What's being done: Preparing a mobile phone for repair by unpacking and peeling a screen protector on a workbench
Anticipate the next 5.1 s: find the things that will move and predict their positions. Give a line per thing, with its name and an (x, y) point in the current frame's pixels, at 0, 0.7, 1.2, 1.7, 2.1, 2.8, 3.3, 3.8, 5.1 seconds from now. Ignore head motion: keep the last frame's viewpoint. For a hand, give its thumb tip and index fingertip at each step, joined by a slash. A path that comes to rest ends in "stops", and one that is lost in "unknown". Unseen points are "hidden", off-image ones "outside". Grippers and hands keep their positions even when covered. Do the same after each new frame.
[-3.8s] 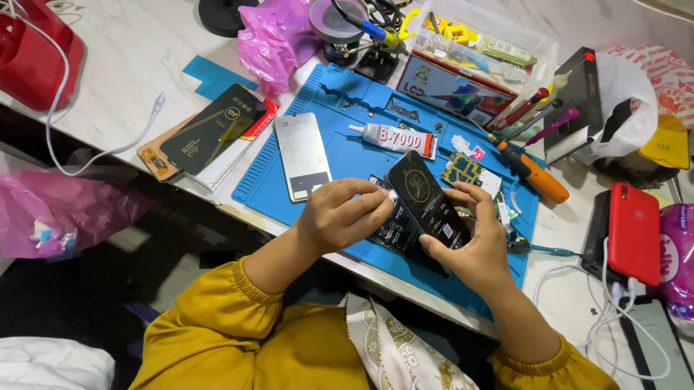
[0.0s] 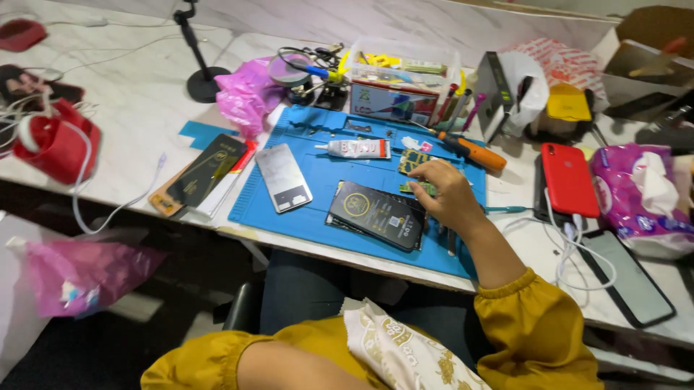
smartphone in red case: (569, 180) (554, 170) (692, 150) (489, 132) (437, 151) (439, 157) stops
right hand: (410, 184)/(408, 177) (532, 185)/(562, 172) (682, 166)/(673, 146) (478, 164)/(512, 131) (431, 205)/(458, 149) (431, 211)/(457, 151) (440, 184)/(459, 145) (431, 186)/(451, 153) (456, 181)/(459, 152)

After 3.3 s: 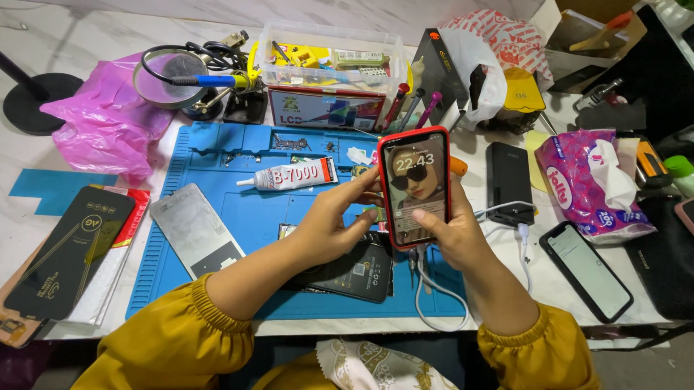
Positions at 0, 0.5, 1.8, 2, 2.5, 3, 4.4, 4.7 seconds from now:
smartphone in red case: (415, 187) (419, 189) (412, 188) (407, 190) (406, 191) (399, 192) (532, 132) (504, 168)
left hand: (371, 211)/(379, 164) (374, 216)/(384, 168) (372, 207)/(375, 152) (380, 216)/(394, 183) (382, 222)/(387, 170) (382, 230)/(387, 169) (361, 206)/(364, 148) (360, 208)/(370, 162)
right hand: (412, 214)/(428, 162) (403, 219)/(420, 174) (431, 210)/(428, 169) (428, 213)/(422, 171) (416, 226)/(422, 174) (395, 239)/(428, 163) (536, 174)/(542, 143) (489, 187)/(485, 165)

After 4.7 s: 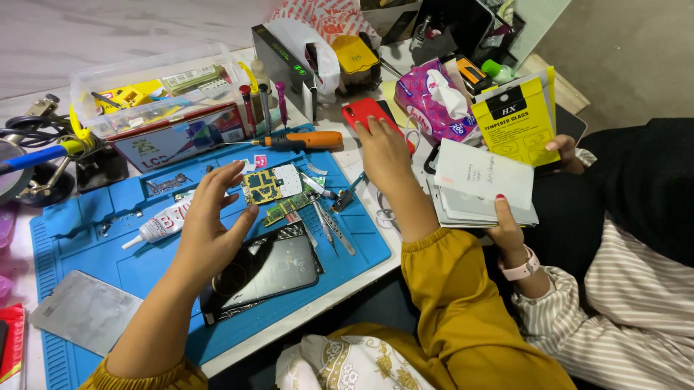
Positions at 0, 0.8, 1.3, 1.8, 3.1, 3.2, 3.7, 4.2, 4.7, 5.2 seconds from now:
white paper sleeve: (485, 174) (467, 181) (475, 180) (288, 281) (186, 245) (189, 241) (108, 165) (69, 161) (93, 158) (99, 160)
clear glass screen protector: hidden hidden hidden hidden hidden hidden (330, 185) (256, 264) (251, 270) (251, 271)
left hand: (255, 208)/(243, 164) (272, 322)/(288, 228) (269, 308)/(282, 226) (274, 344)/(277, 226) (234, 245)/(228, 216) (231, 228)/(224, 207) (128, 194)/(51, 151) (101, 184)/(23, 153) (111, 179)/(36, 153) (114, 177)/(44, 153)
right hand: (369, 141)/(357, 124) (478, 209)/(483, 154) (482, 197)/(487, 156) (332, 231)/(320, 229) (257, 264)/(256, 261) (265, 253)/(266, 248) (360, 128)/(365, 121) (230, 239)/(229, 238) (212, 252)/(210, 249) (212, 256)/(208, 249)

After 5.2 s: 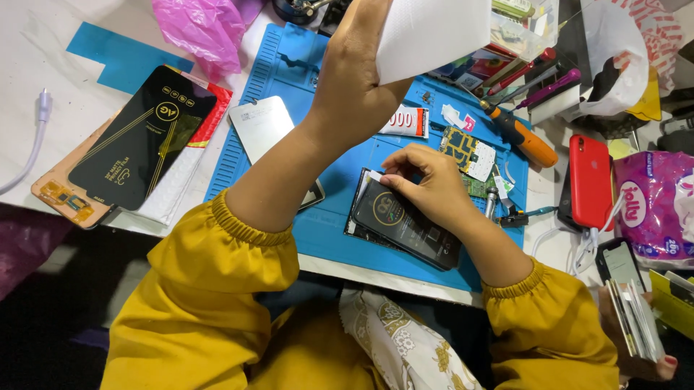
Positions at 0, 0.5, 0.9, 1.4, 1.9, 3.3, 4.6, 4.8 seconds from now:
white paper sleeve: (434, 35) (430, 43) (403, 50) (519, 91) (548, 166) (515, 122) (609, 154) outside
clear glass screen protector: (408, 220) (408, 219) (417, 216) (412, 216) (690, 258) (637, 121) hidden hidden
left hand: (417, 57)/outside (408, 62)/(407, 2) (400, 57)/(400, 17) (466, 147)/(462, 49) (457, 150)/(470, 109) (460, 158)/(442, 79) (460, 165)/(476, 72) (461, 156)/(474, 70)
right hand: (382, 178)/(384, 170) (380, 176)/(384, 169) (437, 153)/(435, 147) (426, 245)/(439, 196) (624, 224)/(649, 238) (543, 133)/outside (546, 142)/(554, 146) (626, 167)/(634, 175)

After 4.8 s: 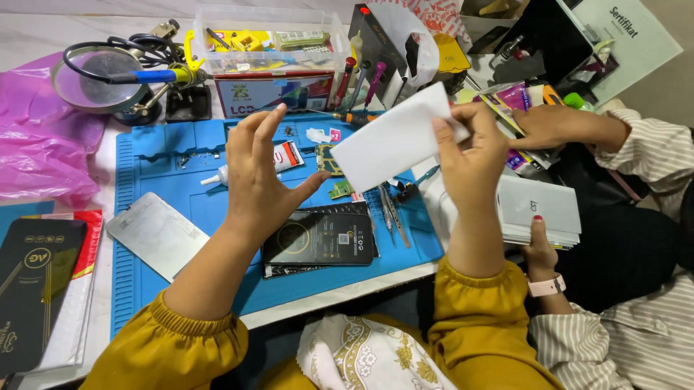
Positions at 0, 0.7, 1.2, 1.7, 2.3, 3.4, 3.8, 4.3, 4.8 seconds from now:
white paper sleeve: (397, 138) (484, 142) (535, 147) (535, 147) (535, 147) (535, 147) (535, 147) hidden hidden
white paper sleeve marked C51: (538, 207) (538, 207) (538, 207) (512, 208) (388, 196) (340, 221) (331, 234) (334, 234) (342, 236)
left hand: (324, 168)/(281, 106) (311, 160)/(283, 109) (308, 160)/(289, 113) (308, 162)/(292, 116) (357, 242)/(374, 187) (331, 241)/(356, 224) (329, 204)/(345, 239) (333, 244)/(341, 249) (329, 245)/(333, 243)
right hand: (441, 119)/(450, 122) (531, 138)/(535, 136) (502, 195)/(504, 171) (520, 183)/(521, 181) (423, 157)/(440, 143) (394, 183)/(392, 186) (392, 197)/(394, 201) (401, 187)/(404, 203) (394, 217)/(400, 215)

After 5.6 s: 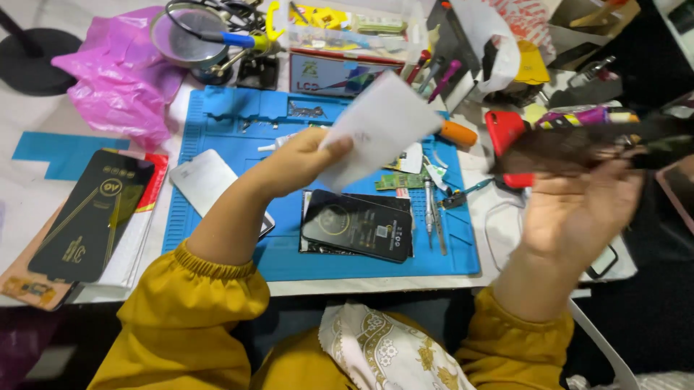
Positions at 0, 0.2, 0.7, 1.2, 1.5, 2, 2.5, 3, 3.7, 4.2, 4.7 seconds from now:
white paper sleeve marked C51: (377, 130) (279, 73) (301, 70) (315, 73) (316, 76) (368, 121) (345, 172) (341, 175) (368, 155) (380, 173) (380, 182)
black ESD screen protector: (591, 146) (461, 194) (342, 220) (348, 229) (344, 228) (352, 223) (361, 223) (361, 224) (507, 196) (555, 181) (493, 181)
left hand: (346, 141)/(352, 160) (279, 74)/(294, 63) (293, 78)/(302, 64) (303, 82)/(313, 66) (303, 82)/(316, 68) (327, 156)/(322, 136) (312, 196)/(317, 166) (315, 202)/(320, 167) (348, 162)/(345, 153) (353, 174)/(359, 176) (356, 180)/(358, 184)
right hand: (623, 164)/(619, 152) (476, 174)/(479, 141) (352, 248)/(341, 191) (338, 226)/(334, 197) (332, 228)/(326, 203) (386, 192)/(379, 181) (413, 251)/(416, 240) (414, 250)/(416, 238) (537, 199)/(526, 193) (563, 181)/(595, 173) (490, 171)/(505, 155)

